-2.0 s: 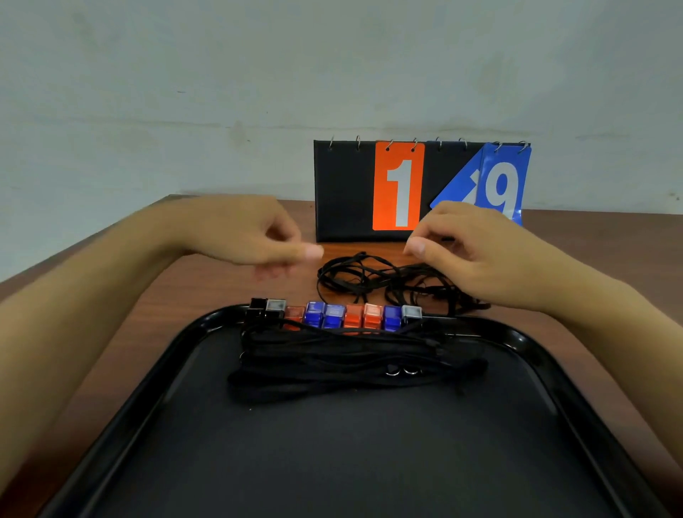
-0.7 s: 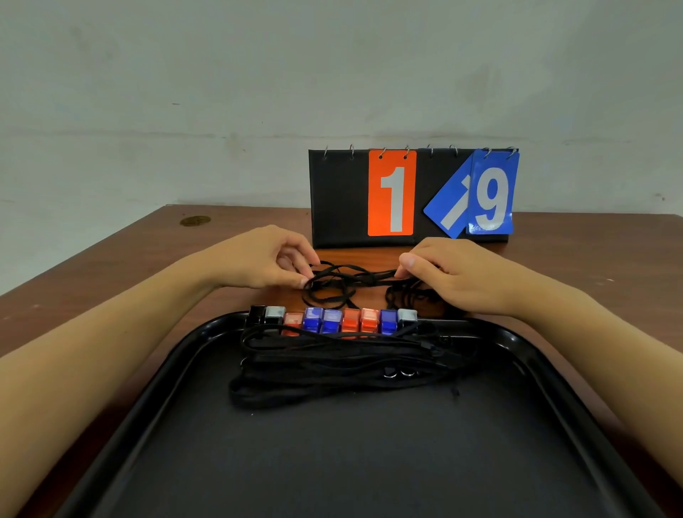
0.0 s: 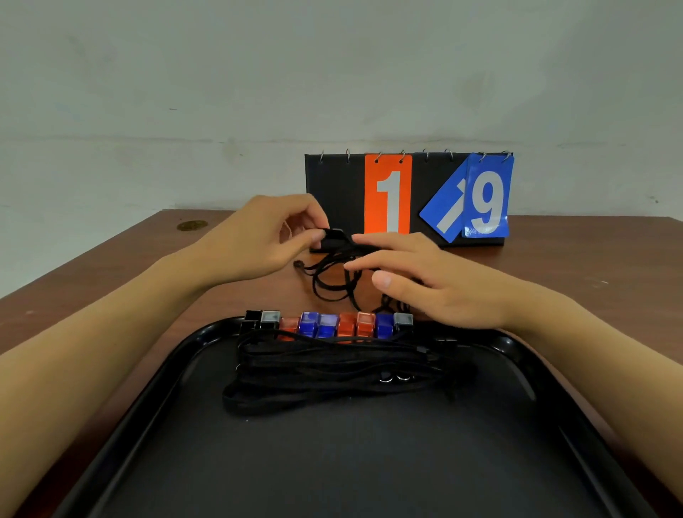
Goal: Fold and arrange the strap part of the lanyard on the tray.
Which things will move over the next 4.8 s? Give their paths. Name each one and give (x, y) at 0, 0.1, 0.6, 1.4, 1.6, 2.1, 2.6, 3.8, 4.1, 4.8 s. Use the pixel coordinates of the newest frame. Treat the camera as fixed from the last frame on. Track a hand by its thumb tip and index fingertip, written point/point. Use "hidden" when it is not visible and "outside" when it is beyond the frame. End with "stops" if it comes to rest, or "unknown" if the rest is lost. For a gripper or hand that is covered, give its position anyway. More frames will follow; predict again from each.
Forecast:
black lanyard: (336, 248) (340, 244) (346, 237) (320, 227) (327, 233) (358, 272) (362, 254) (334, 345) (336, 355) (339, 353)
black lanyard: (395, 295) (395, 295) (395, 295) (395, 295) (395, 295) (395, 295) (395, 295) (395, 295) (395, 295) (354, 293)
left hand: (318, 234)/(325, 233) (325, 233)/(330, 230) (330, 201)/(337, 217) (285, 200)/(288, 222) (287, 208)/(288, 226) (340, 224)/(351, 245) (362, 249)/(360, 262) (259, 342)/(223, 356) (260, 358)/(218, 366) (299, 301)/(308, 296)
right hand: (375, 276)/(346, 266) (374, 275)/(341, 265) (371, 273)/(346, 264) (425, 222)/(398, 218) (431, 218)/(402, 223) (397, 234)/(394, 226) (384, 238)/(376, 231) (406, 338)/(415, 333) (397, 331)/(414, 341) (402, 253)/(405, 280)

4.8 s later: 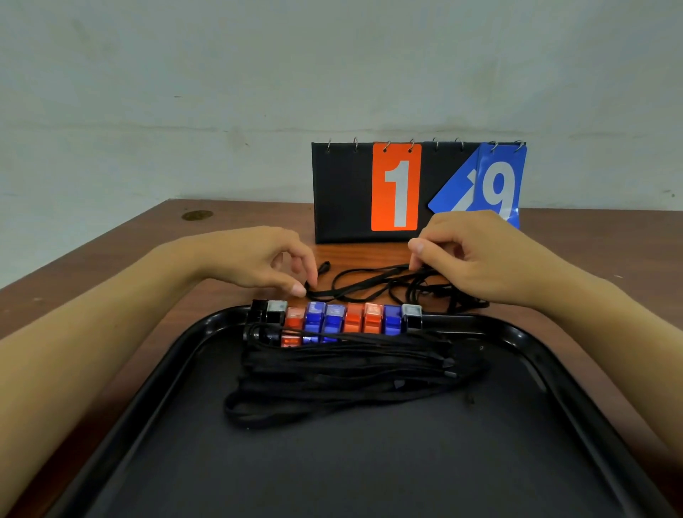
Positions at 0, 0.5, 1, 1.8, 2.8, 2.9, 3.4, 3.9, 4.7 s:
black lanyard: (363, 283) (367, 230) (343, 204) (332, 206) (364, 222) (361, 235) (346, 330) (346, 357) (343, 355)
black lanyard: (438, 292) (438, 292) (438, 292) (438, 292) (438, 292) (438, 292) hidden hidden (419, 255)
left hand: (306, 292)/(315, 286) (333, 219)/(339, 222) (246, 202)/(255, 214) (267, 127)/(324, 182) (298, 216)/(301, 220) (296, 226)/(293, 235) (269, 315)/(241, 314) (278, 349)/(239, 340) (342, 234)/(337, 249)
right hand: (413, 243)/(415, 271) (386, 258)/(361, 260) (458, 189)/(434, 200) (421, 229)/(414, 242) (429, 224)/(428, 244) (428, 232)/(432, 254) (415, 323)/(429, 321) (405, 326)/(434, 345) (422, 244)/(426, 245)

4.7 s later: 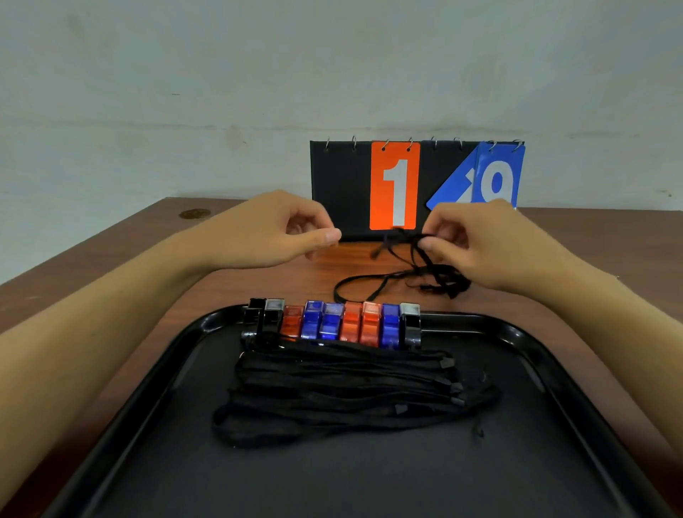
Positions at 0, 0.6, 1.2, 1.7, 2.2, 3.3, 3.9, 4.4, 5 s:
black lanyard: (418, 254) (384, 251) (369, 219) (353, 225) (366, 227) (329, 214) (320, 220) (346, 240) (364, 246)
left hand: (341, 232)/(336, 248) (383, 268)/(385, 252) (342, 224)/(339, 204) (330, 201)/(337, 185) (320, 225)/(332, 226) (218, 218)/(224, 234) (239, 186)/(252, 219) (329, 173)/(366, 212) (357, 186)/(387, 231)
right hand: (421, 243)/(426, 244) (389, 238)/(392, 241) (406, 222)/(414, 233) (418, 240)/(415, 199) (408, 225)/(412, 259) (437, 206)/(442, 243) (425, 204)/(413, 230) (406, 225)/(384, 201) (390, 241)/(394, 230)

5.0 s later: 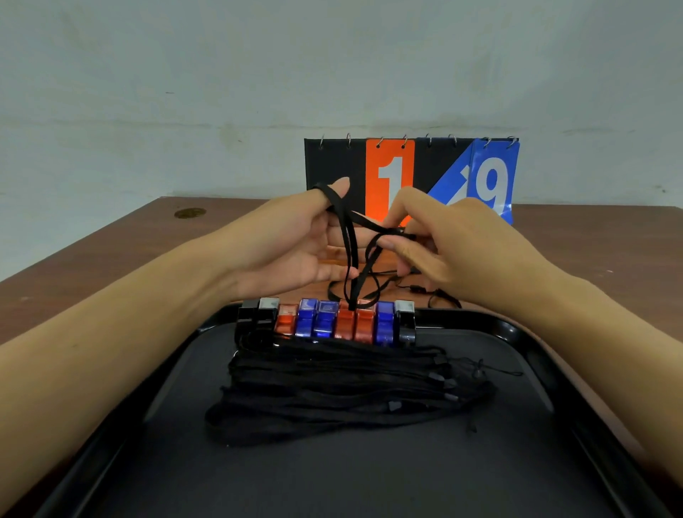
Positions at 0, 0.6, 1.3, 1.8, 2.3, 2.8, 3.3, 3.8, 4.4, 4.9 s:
black lanyard: (355, 244) (338, 222) (327, 336) (344, 339) stops
black lanyard: (401, 288) (401, 288) (401, 288) (384, 282) (374, 267) (384, 212) (335, 206) (330, 287) (362, 251) (360, 210)
left hand: (349, 183)/(379, 228) (273, 222)/(259, 240) unknown
right hand: (382, 238)/(386, 227) (416, 223)/(425, 240) (396, 292)/(422, 324) (409, 287)/(412, 281) (375, 246)/(365, 236) (405, 213)/(394, 237) (427, 208)/(426, 236) (435, 200)/(407, 198) (383, 227)/(376, 228) (432, 197)/(437, 206)

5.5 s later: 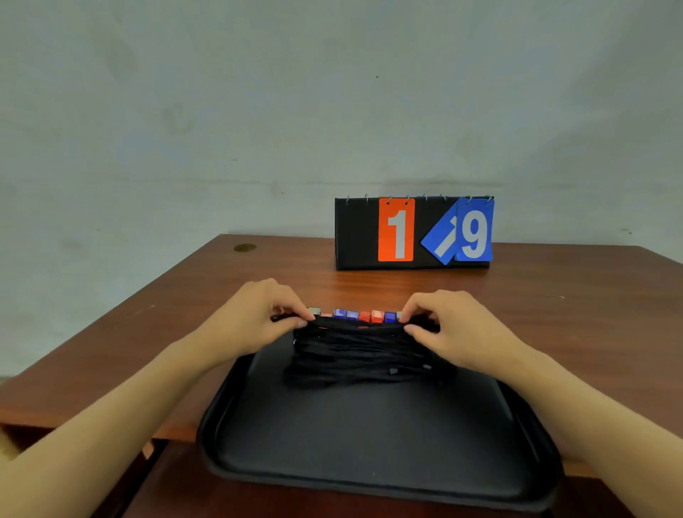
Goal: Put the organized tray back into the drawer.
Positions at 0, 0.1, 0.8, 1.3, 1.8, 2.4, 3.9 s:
black plastic tray: (374, 397) (374, 397) (370, 402) outside outside outside hidden
wooden desk drawer: (341, 504) (341, 504) (341, 504) (341, 504) (341, 504) (341, 504) (346, 475)
left hand: (304, 324)/(316, 319) (302, 334)/(315, 330) (262, 511)/(285, 454) outside unknown
right hand: (407, 327)/(401, 321) (404, 340)/(397, 328) outside/(438, 435) outside outside outside (402, 490)/(418, 422)

